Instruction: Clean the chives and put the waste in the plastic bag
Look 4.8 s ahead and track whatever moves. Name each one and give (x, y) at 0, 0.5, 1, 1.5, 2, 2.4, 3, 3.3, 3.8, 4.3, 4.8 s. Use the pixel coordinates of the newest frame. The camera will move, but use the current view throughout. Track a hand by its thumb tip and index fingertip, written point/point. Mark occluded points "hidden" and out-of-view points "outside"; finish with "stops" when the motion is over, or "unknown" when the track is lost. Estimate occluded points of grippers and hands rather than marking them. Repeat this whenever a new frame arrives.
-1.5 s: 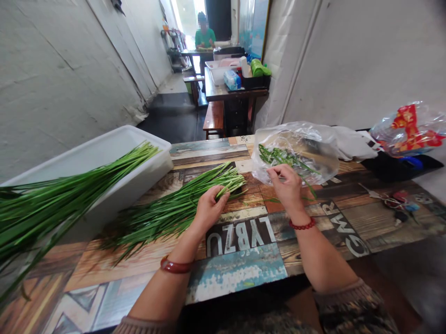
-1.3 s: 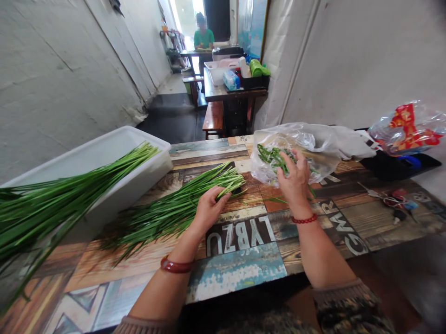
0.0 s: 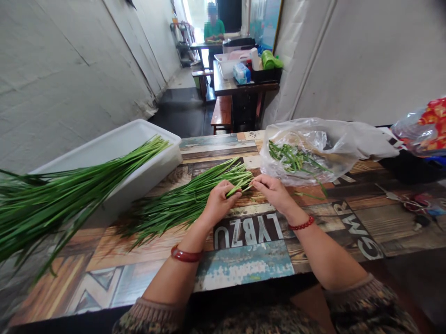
handful of green chives: (233, 190) (234, 189) (234, 189) (234, 188) (229, 186) (219, 180) (221, 183) (225, 186) stops
left hand: (240, 193)/(242, 194) (241, 191)/(238, 198) (240, 190)/(236, 199) (240, 189)/(240, 195) (236, 186)/(237, 193) (228, 180)/(227, 184) (228, 181)/(232, 186) (233, 184)/(235, 189) stops
right hand: (253, 183)/(250, 187) (252, 185)/(250, 184) (252, 182)/(251, 186) (264, 174)/(263, 182) (269, 173)/(262, 171) (260, 181)/(251, 176) (256, 182)/(255, 181) (260, 180)/(256, 177) (259, 183)/(252, 180) (256, 183)/(256, 187) (275, 169)/(272, 176)

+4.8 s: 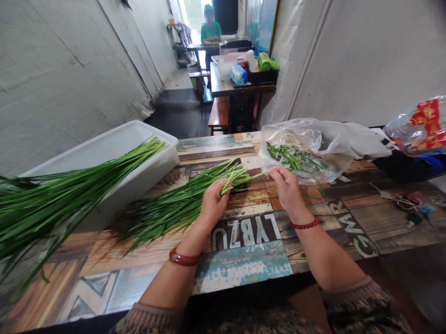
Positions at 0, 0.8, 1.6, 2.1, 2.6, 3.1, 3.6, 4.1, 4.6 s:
left hand: (231, 186)/(235, 188) (238, 190)/(237, 198) (241, 193)/(229, 202) (241, 192)/(241, 203) (240, 189)/(234, 200) (241, 193)/(234, 202) (243, 193)/(240, 204) (243, 195)/(237, 203) (236, 189)/(237, 193)
right hand: (272, 170)/(270, 177) (255, 184)/(258, 193) (266, 172)/(263, 186) (250, 185)/(249, 188) (262, 178)/(260, 186) (260, 176)/(254, 181) (248, 185)/(247, 186) (254, 182)/(254, 188) (273, 170)/(269, 163)

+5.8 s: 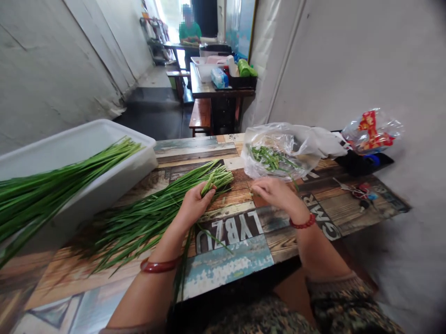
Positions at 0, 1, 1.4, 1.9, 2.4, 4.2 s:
right hand: (254, 187)/(252, 193) (261, 177)/(258, 176) (279, 150)/(273, 147) (243, 191)/(239, 190) (230, 198)/(226, 200) (259, 168)/(253, 158)

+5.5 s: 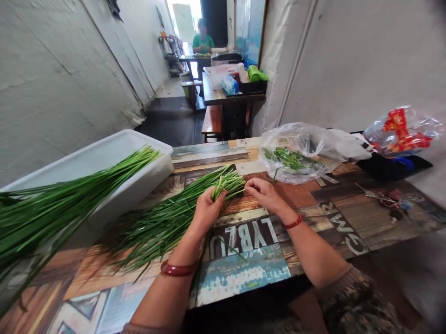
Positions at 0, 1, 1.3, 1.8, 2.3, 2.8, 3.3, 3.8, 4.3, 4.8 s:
handful of green chives: (217, 193) (225, 196) (223, 194) (220, 193) (227, 196) (221, 194) (222, 194) (219, 193) (222, 195) (218, 193)
left hand: (227, 192)/(227, 195) (237, 197)/(236, 201) (233, 194)/(232, 201) (231, 192)/(232, 193) (235, 197)/(231, 206) (231, 195)/(226, 200) (231, 198)/(229, 198) (230, 197)/(228, 191) (230, 195)/(232, 198) (228, 192)/(232, 194)
right hand: (247, 188)/(247, 191) (240, 195)/(241, 199) (248, 187)/(247, 194) (243, 204)/(243, 207) (250, 186)/(248, 189) (247, 190)/(241, 185) (247, 192)/(241, 188) (247, 189)/(245, 192) (246, 193)/(244, 193) (244, 188)/(244, 193)

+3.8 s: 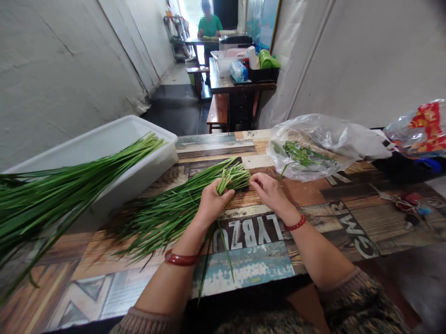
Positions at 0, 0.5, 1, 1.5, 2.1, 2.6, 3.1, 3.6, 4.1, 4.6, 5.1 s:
left hand: (233, 191)/(232, 185) (234, 189)/(236, 192) (232, 186)/(236, 187) (238, 191)/(234, 197) (235, 187)/(233, 196) (233, 185)/(235, 188) (231, 183)/(235, 185) (235, 187)/(235, 194) stops
right hand: (252, 183)/(250, 186) (251, 187)/(248, 187) (249, 182)/(249, 187) (264, 170)/(260, 182) (266, 169)/(263, 174) (251, 182)/(251, 187) (251, 184)/(250, 188) (248, 185)/(247, 187) (243, 193)/(241, 194) (248, 182)/(247, 185) (291, 162)/(286, 158)

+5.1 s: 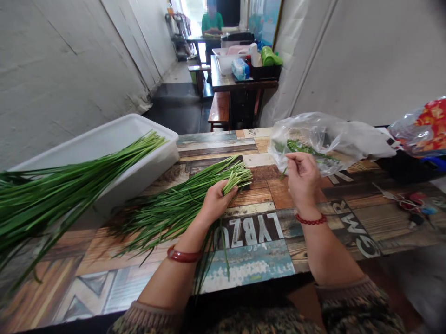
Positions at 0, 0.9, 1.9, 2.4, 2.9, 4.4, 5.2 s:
handful of green chives: (229, 186) (220, 182) (225, 185) (231, 187) (230, 187) (218, 181) (214, 179)
left hand: (237, 187)/(236, 193) (229, 181)/(229, 188) (233, 185)/(236, 185) (241, 189)/(239, 193) (239, 188)/(237, 194) (229, 179)/(231, 186) (223, 177)/(225, 181)
right hand: (293, 160)/(288, 157) (252, 183)/(249, 182) (250, 183)/(250, 181) (243, 189)/(241, 177) (248, 185)/(245, 183) (249, 183)/(240, 173) (251, 180)/(249, 180)

